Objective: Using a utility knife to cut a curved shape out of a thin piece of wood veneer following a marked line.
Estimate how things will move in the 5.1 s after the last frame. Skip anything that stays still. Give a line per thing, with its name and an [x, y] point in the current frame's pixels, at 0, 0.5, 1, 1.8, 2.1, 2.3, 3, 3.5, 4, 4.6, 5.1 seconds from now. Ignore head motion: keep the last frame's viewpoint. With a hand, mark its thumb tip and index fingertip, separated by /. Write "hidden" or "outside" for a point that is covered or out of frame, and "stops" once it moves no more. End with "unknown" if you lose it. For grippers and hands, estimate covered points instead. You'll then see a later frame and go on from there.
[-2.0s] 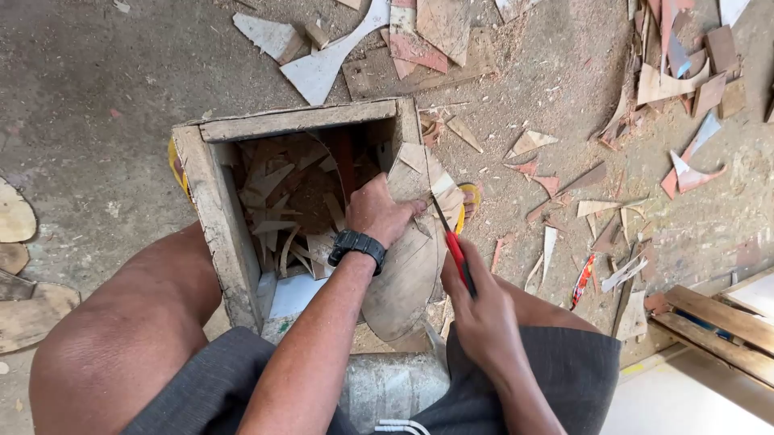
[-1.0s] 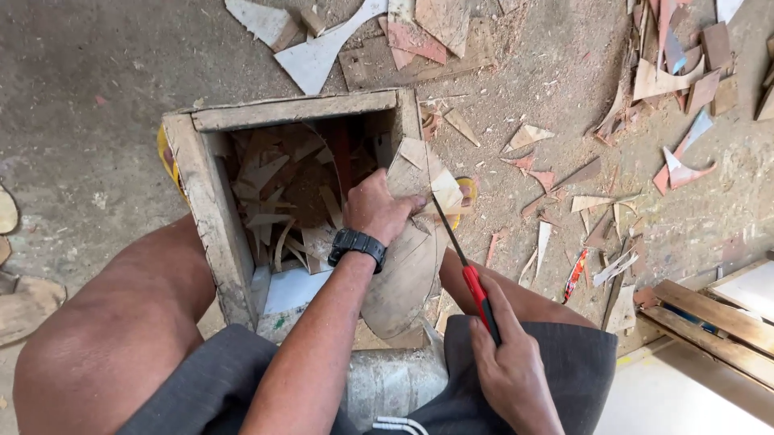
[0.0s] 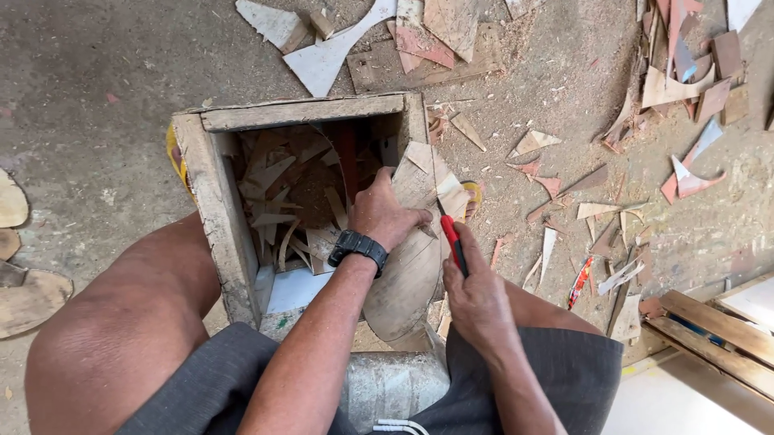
red and black handled cutting knife: [450, 230] [453, 243] [473, 285] [446, 238] [450, 235] [448, 236] [467, 270] [450, 245] [446, 241] [452, 256] [452, 236]
thin leaf-shaped wood veneer piece: [410, 242] [410, 242] [409, 240] [410, 242] [410, 241] [408, 241] [409, 240] [410, 241] [410, 239] [410, 238] [411, 225]
left hand: [430, 217]/[398, 175] [427, 216]/[400, 180] [427, 214]/[395, 178] [429, 216]/[401, 174] [426, 216]/[398, 175] [430, 218]/[393, 171] [429, 229]/[381, 153] [432, 230]/[383, 155] [429, 231]/[388, 156] [427, 228]/[388, 155] [427, 212]/[385, 138]
right hand: [447, 264]/[453, 222] [449, 266]/[455, 237] [473, 326]/[481, 281] [441, 266]/[447, 224] [454, 266]/[454, 228] [447, 268]/[455, 228] [468, 309]/[476, 264] [448, 275]/[456, 236] [447, 268]/[454, 228] [448, 290]/[455, 243] [455, 268]/[456, 227]

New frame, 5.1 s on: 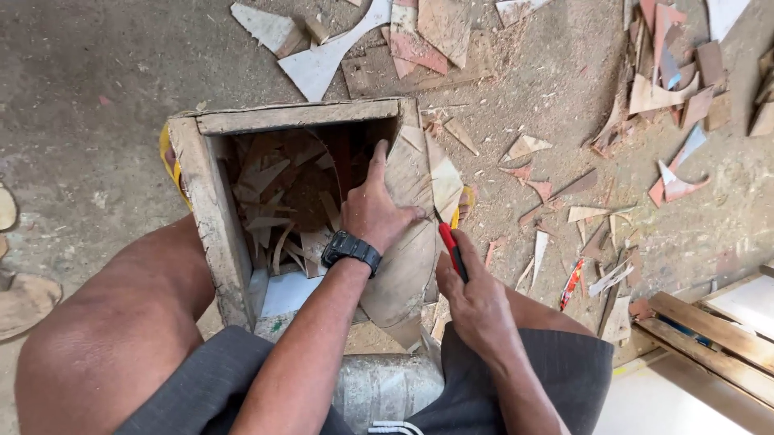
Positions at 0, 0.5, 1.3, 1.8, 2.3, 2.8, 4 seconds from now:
red and black handled cutting knife: [447, 237] [445, 236] [460, 260] [445, 239] [442, 237] [457, 261] [441, 239]
left hand: [422, 213]/[381, 140] [424, 213]/[386, 142] [424, 235]/[380, 156] [425, 234]/[378, 155] [424, 236]/[380, 156] [420, 226]/[371, 153] [424, 232]/[370, 152]
right hand: [450, 269]/[452, 228] [441, 264]/[445, 220] [462, 299]/[468, 254] [443, 268]/[452, 228] [443, 263]/[444, 223] [457, 296]/[464, 254] [440, 269]/[444, 230]

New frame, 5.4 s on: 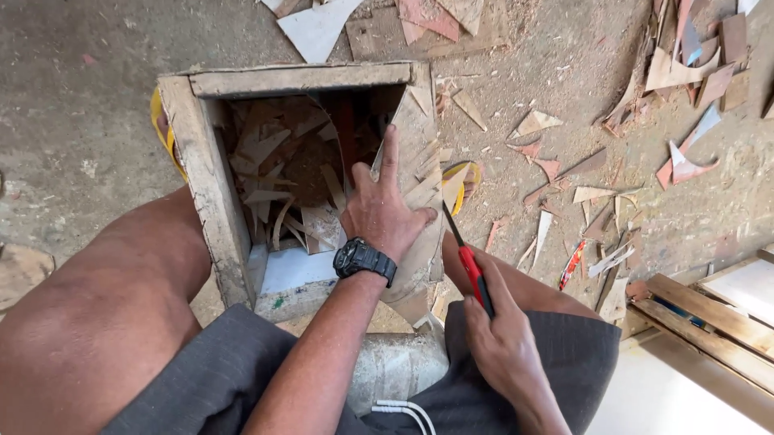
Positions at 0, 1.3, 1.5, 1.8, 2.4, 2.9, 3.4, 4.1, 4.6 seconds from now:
red and black handled cutting knife: [469, 262] [455, 230] [463, 247] [461, 257] [461, 261] [453, 225] [451, 216] [452, 233] [471, 267]
thin leaf-shaped wood veneer piece: [409, 193] [413, 196] [410, 193] [410, 192] [411, 193] [405, 178] stops
left hand: [435, 212]/[386, 126] [435, 229]/[391, 134] [432, 222]/[384, 136] [435, 221]/[384, 136] [433, 220]/[384, 137] [431, 202]/[370, 117] [434, 204]/[376, 118] [431, 205]/[376, 126] [433, 202]/[374, 125]
right hand: [467, 295]/[471, 250] [451, 261]/[460, 221] [463, 282]/[467, 240] [460, 293]/[460, 246] [458, 295]/[470, 255] [448, 257]/[455, 214] [444, 242]/[451, 205] [450, 265]/[459, 223] [468, 304]/[477, 262]

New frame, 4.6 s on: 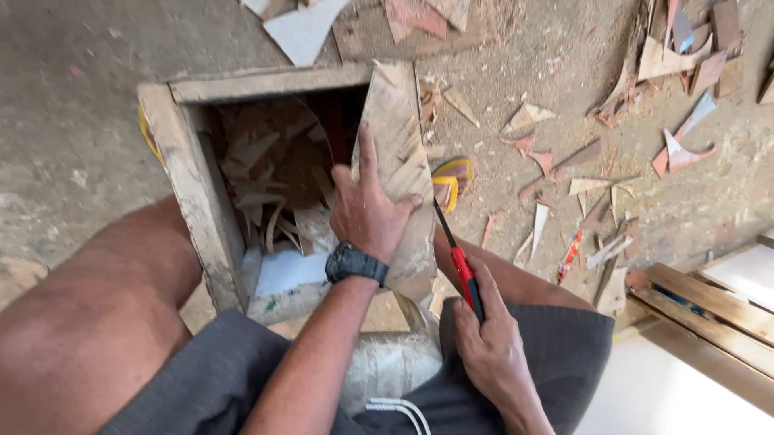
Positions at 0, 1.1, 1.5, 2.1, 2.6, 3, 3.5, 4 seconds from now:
red and black handled cutting knife: [461, 263] [443, 235] [442, 227] [456, 255] [450, 231] [458, 252] [443, 231] [449, 227]
left hand: [422, 199]/[359, 125] [416, 199]/[357, 122] [417, 200]/[336, 124] [417, 207]/[344, 136] stops
right hand: [458, 300]/[468, 258] [440, 264]/[447, 223] [436, 261]/[445, 218] [455, 289]/[459, 244] [446, 257]/[458, 225] [456, 287]/[466, 248] [439, 259]/[447, 221] [444, 253]/[459, 222]

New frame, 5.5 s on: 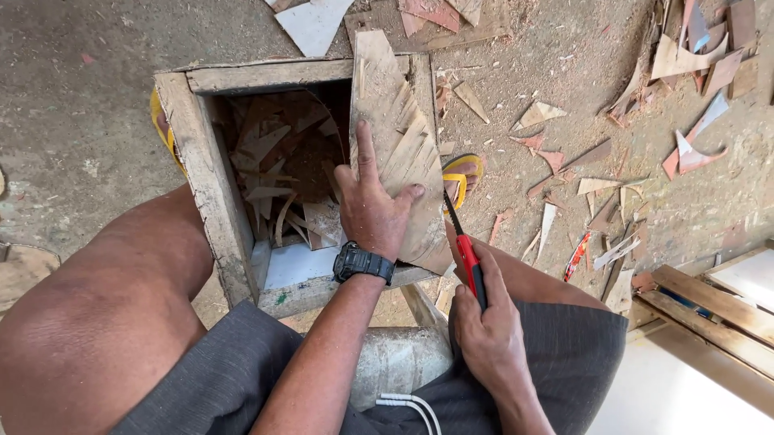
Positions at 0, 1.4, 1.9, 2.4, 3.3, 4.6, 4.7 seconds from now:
red and black handled cutting knife: [467, 251] [471, 248] [471, 254] [472, 239] [456, 229] [455, 227] [454, 222]
thin leaf-shaped wood veneer piece: [397, 157] [397, 157] [396, 153] [391, 150] [387, 141] [383, 138] [379, 140]
left hand: [420, 191]/[357, 125] [417, 201]/[406, 185] [413, 197]/[404, 182] [413, 189]/[399, 177] [414, 181]/[402, 174] [408, 186]/[392, 176] [414, 201]/[394, 195]
right hand: [465, 289]/[477, 244] [467, 283]/[482, 241] [468, 288]/[479, 244] [473, 268]/[487, 231] [451, 258]/[464, 221] [448, 257]/[460, 219] [453, 251]/[462, 214]

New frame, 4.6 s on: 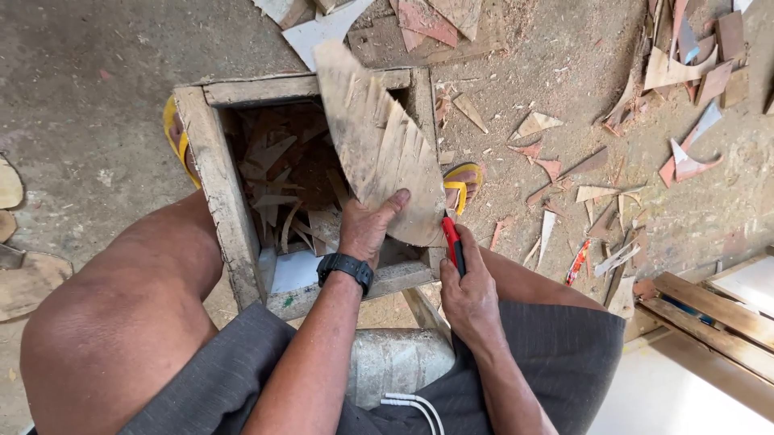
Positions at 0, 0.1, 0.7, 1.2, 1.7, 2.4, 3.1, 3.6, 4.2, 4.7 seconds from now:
red and black handled cutting knife: [451, 232] [450, 227] [466, 265] [454, 222] [470, 263] [457, 244] [455, 253] [449, 245] [465, 260] [454, 239]
thin leaf-shaped wood veneer piece: [381, 149] [377, 150] [379, 148] [372, 151] [372, 150] [372, 151] [367, 150] [360, 155] stops
left hand: [406, 193]/[390, 185] [411, 208]/[392, 203] [413, 213]/[400, 205] [420, 213]/[403, 213] [418, 212]/[405, 210] [417, 213]/[414, 214] [416, 213]/[413, 211] [409, 217]/[401, 217] [413, 213]/[412, 211] [414, 212]/[405, 204]
right hand: [444, 261]/[456, 225] [449, 254]/[457, 219] [456, 275]/[462, 238] [451, 248]/[459, 214] [468, 302]/[474, 261] [453, 272]/[464, 236] [452, 281]/[463, 242] [444, 272]/[454, 240] [463, 294]/[469, 252] [452, 265]/[458, 234]

